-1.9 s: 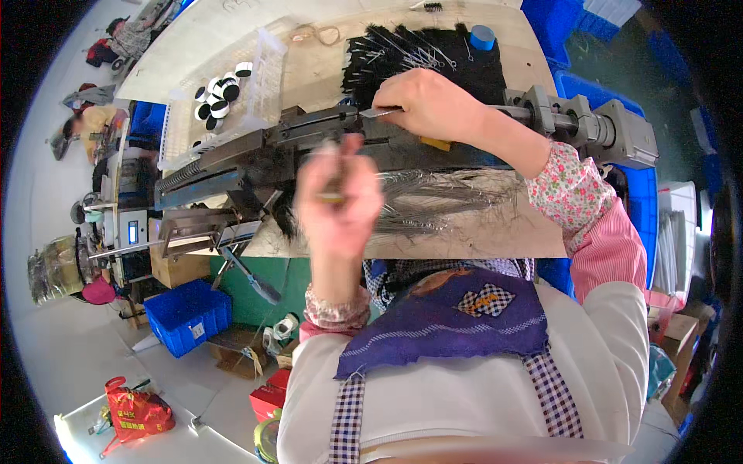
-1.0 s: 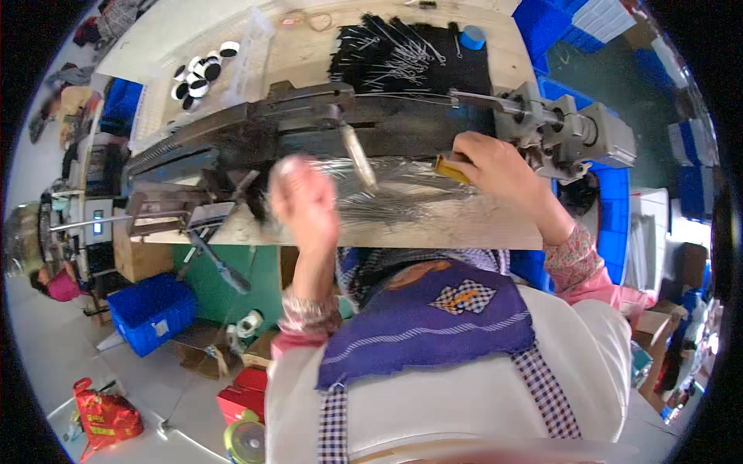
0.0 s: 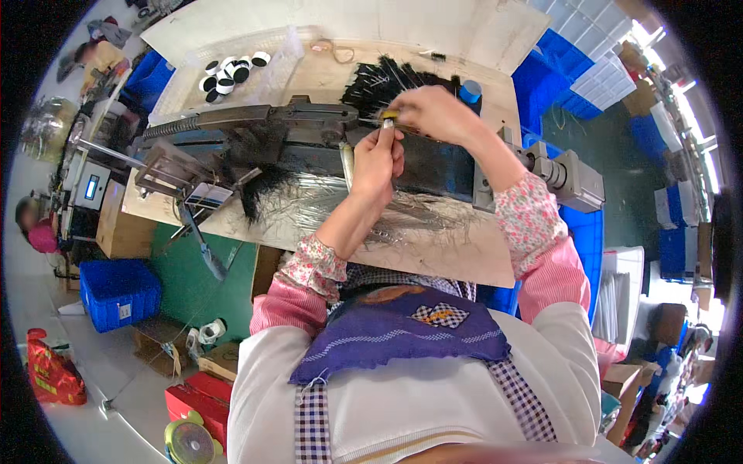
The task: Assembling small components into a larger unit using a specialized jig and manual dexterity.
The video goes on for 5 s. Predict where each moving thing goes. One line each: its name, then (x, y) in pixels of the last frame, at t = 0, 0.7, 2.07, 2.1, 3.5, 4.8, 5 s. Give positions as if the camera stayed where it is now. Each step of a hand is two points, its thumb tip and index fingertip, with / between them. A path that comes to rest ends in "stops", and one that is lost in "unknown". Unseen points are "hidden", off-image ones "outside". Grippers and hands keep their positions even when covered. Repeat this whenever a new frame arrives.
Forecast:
yellow bristle holder: (390, 115) (381, 123) (381, 120) (380, 120) (430, 154) stops
small grey metal plate: hidden hidden (388, 96) (389, 98) (433, 217) (406, 142) (403, 135)
silver clamp lever: (347, 165) (347, 165) (347, 165) (347, 165) (347, 165) (291, 139) (292, 152)
looped brush wire: (368, 121) (419, 126) (419, 126) (419, 126) (419, 126) (388, 128) hidden
left hand: (392, 124)/(400, 138) (346, 117)/(399, 119) (331, 123)/(383, 122) (330, 124)/(382, 122) (218, 237)/(189, 217) (254, 142)/(263, 142) (350, 195)/(356, 205)
right hand: (403, 112)/(396, 105) (407, 100)/(407, 88) (402, 108)/(402, 93) (404, 108)/(403, 93) (433, 222)/(437, 213) (427, 148)/(420, 139) (433, 106)/(430, 97)

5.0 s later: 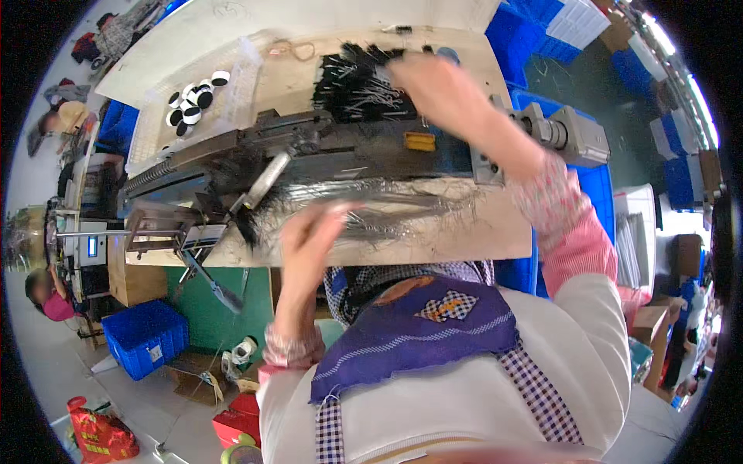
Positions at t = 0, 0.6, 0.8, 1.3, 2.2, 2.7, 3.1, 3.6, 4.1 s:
yellow bristle holder: (420, 142) (420, 142) (420, 142) (431, 163) (449, 199) (351, 124) (378, 121) (343, 115) (348, 121)
small grey metal plate: (381, 128) (363, 110) (341, 111) (328, 127) (452, 181) (408, 125) (371, 85) (344, 131) (353, 111)
silver clamp lever: (267, 180) (267, 180) (267, 180) (326, 179) (331, 176) stops
looped brush wire: hidden (342, 117) hidden hidden (367, 125) (336, 121) (381, 120) stops
left hand: (339, 208)/(349, 216) (316, 125)/(320, 113) (330, 179)/(361, 185) (345, 174)/(335, 171) (414, 127)/(419, 149) (360, 121)/(372, 131) (350, 121)/(377, 131) (309, 129)/(368, 109) (303, 128)/(358, 112)
right hand: (406, 87)/(401, 78) (358, 118)/(351, 110) (336, 124)/(335, 110) (337, 128)/(335, 121) (447, 189)/(460, 177) (372, 116)/(357, 112) (370, 107)/(358, 105) (365, 140)/(345, 122) (381, 112)/(369, 106)

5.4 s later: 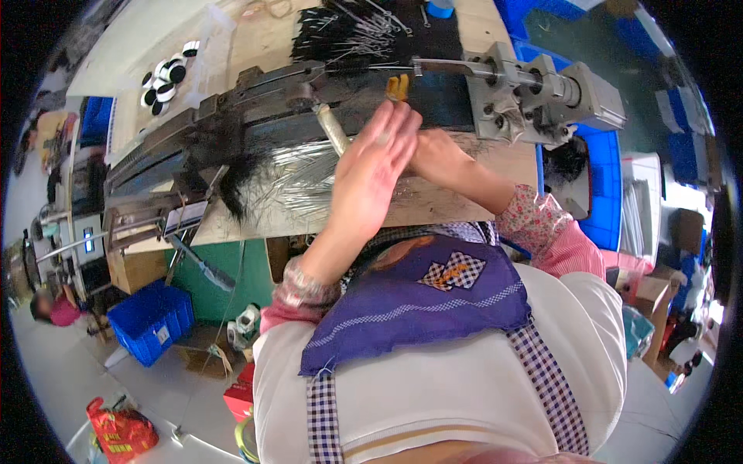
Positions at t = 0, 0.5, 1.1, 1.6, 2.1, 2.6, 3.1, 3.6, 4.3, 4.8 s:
yellow bristle holder: (397, 88) (397, 88) (397, 88) (397, 88) (397, 88) (397, 88) (397, 88) (408, 98) (418, 106) (373, 48)
small grey metal plate: hidden hidden hidden (383, 90) (397, 79) (333, 59) (329, 77) (364, 84) (404, 94) hidden
silver clamp lever: (332, 129) (332, 129) (332, 129) (240, 137) (245, 149) (245, 149) (316, 134) stops
blue-handled lever: (218, 277) (184, 281) (215, 276) stops
looped brush wire: (371, 67) (371, 67) (371, 67) (358, 75) hidden hidden hidden hidden hidden hidden
looped brush wire: hidden (459, 123) hidden hidden (393, 75) (312, 69) (347, 64) (373, 61) (360, 67) (328, 74)
left hand: (379, 140)/(385, 114) (201, 278)/(171, 286) (308, 165)/(324, 161) (198, 171)/(203, 164) (388, 81)/(385, 87) (276, 134)/(305, 134) (342, 127)/(336, 129) (212, 181)/(228, 179) (366, 62)/(380, 80) (349, 69)/(369, 85)
right hand: (410, 156)/(405, 148) (484, 122)/(485, 110) (437, 47)/(425, 36) (402, 81)/(392, 72) (405, 71)/(398, 58) (328, 69)/(323, 60) (333, 74)/(328, 63) (402, 80)/(417, 66) (425, 99)/(420, 91) (383, 42)/(370, 38)

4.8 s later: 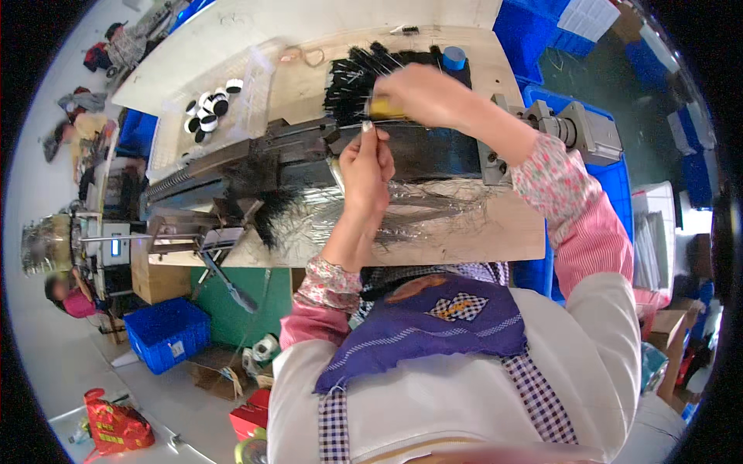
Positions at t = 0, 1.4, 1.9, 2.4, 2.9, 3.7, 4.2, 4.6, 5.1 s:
yellow bristle holder: (387, 108) (357, 126) (349, 121) (376, 135) (399, 148) stops
small grey metal plate: hidden (362, 115) hidden hidden hidden hidden hidden (401, 142) (379, 129)
silver clamp lever: (336, 173) (336, 173) (336, 173) (336, 173) (336, 173) (336, 173) (336, 173) (277, 173) (277, 188)
looped brush wire: (352, 126) hidden hidden hidden (390, 124) (390, 124) (390, 124) (375, 129) hidden
looped brush wire: hidden hidden hidden hidden hidden (465, 163) (446, 150) (431, 141) (414, 132)
left hand: (369, 124)/(386, 138) (313, 136)/(366, 118) (310, 137)/(360, 121) (309, 131)/(358, 117) (387, 153)/(400, 147) (301, 247)/(259, 223) (350, 196)/(364, 204) (246, 190)/(255, 192) (412, 138)/(415, 142)
right hand: (397, 100)/(387, 95) (381, 113)/(371, 108) (371, 130)/(363, 118) (373, 133)/(372, 121) (431, 203)/(426, 193) (483, 141)/(479, 132) (431, 113)/(420, 104) (419, 135)/(406, 126) (416, 125)/(415, 114)

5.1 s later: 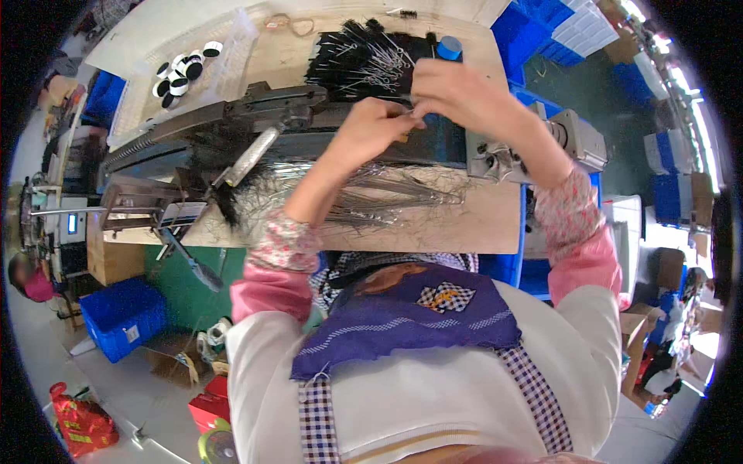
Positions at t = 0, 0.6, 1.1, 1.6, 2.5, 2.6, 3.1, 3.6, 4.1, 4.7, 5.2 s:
yellow bristle holder: (399, 131) (399, 131) (399, 131) (399, 131) (426, 146) (427, 147) (441, 156) (359, 96) (376, 93) (362, 99) (356, 92)
small grey metal plate: (375, 103) (348, 84) (342, 95) (344, 95) (405, 119) (408, 120) (445, 138) (415, 95) (389, 62) (376, 91) (366, 77)
silver clamp lever: (252, 155) (249, 153) (250, 144) (329, 152) stops
looped brush wire: (411, 113) hidden hidden hidden (376, 102) (382, 99) (377, 96) (334, 99) (412, 97) stops
left hand: (407, 118)/(407, 123) (259, 133)/(294, 134) (236, 120)/(273, 107) (357, 160)/(345, 156) (402, 118)/(408, 136) (436, 116)/(438, 134) (412, 97)/(417, 114) (373, 97)/(387, 110) (340, 87)/(393, 82) (314, 109)/(370, 97) (315, 98)/(371, 88)
right hand: (415, 105)/(416, 94) (344, 95)/(342, 84) (348, 101)/(343, 91) (354, 98)/(350, 88) (416, 132)/(414, 124) (415, 134)/(414, 126) (451, 146)/(438, 132) (383, 88)/(372, 86) (386, 75)/(374, 74) (396, 94)/(386, 84) (386, 76)/(375, 69)

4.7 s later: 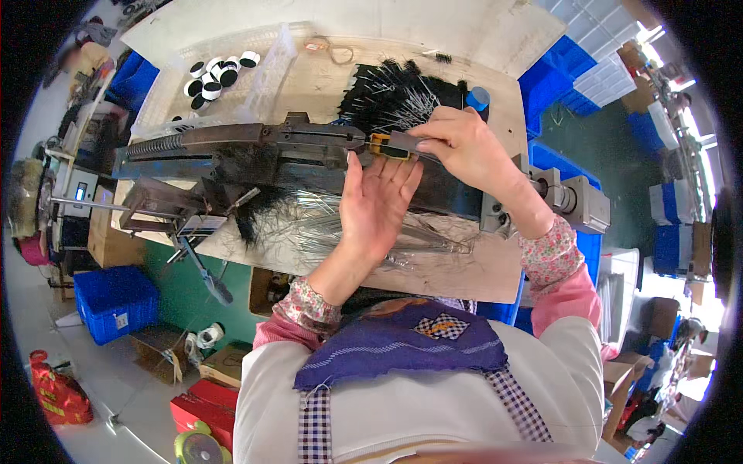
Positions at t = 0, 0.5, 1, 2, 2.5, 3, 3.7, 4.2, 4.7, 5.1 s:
yellow bristle holder: (391, 147) (386, 140) (400, 152) (422, 174) (434, 183) stops
small grey metal plate: (405, 142) (398, 128) (380, 144) (468, 253) (497, 261) (510, 261) (442, 201) (391, 162) (411, 124) hidden
silver clamp lever: (356, 193) (356, 193) (356, 193) (356, 193) (356, 193) (356, 193) (356, 193) (343, 171) (280, 185) (280, 185)
blue-handled lever: (217, 289) (217, 289) (217, 289) (217, 289) (175, 287) (221, 290) stops
looped brush wire: (445, 163) (445, 163) (445, 163) (445, 163) (445, 163) (445, 163) hidden hidden (395, 124) hidden
looped brush wire: hidden hidden hidden hidden (465, 239) hidden hidden hidden hidden (428, 163)
left hand: (346, 152)/(399, 146) (349, 142)/(401, 137) (345, 140)/(400, 139) (411, 175)/(419, 171) (189, 286)/(155, 281) (421, 301)/(405, 208) (376, 262)/(387, 262) (375, 198)/(384, 219) (324, 252)/(341, 248) (424, 171)/(414, 169)
right hand: (424, 147)/(415, 136) (417, 129)/(408, 120) (403, 149)/(389, 137) (471, 261)/(471, 245) (493, 266)/(495, 253) (500, 266)/(506, 252) (403, 269)/(405, 252) (409, 166)/(411, 159) (431, 132)/(423, 128) (438, 170)/(443, 155)

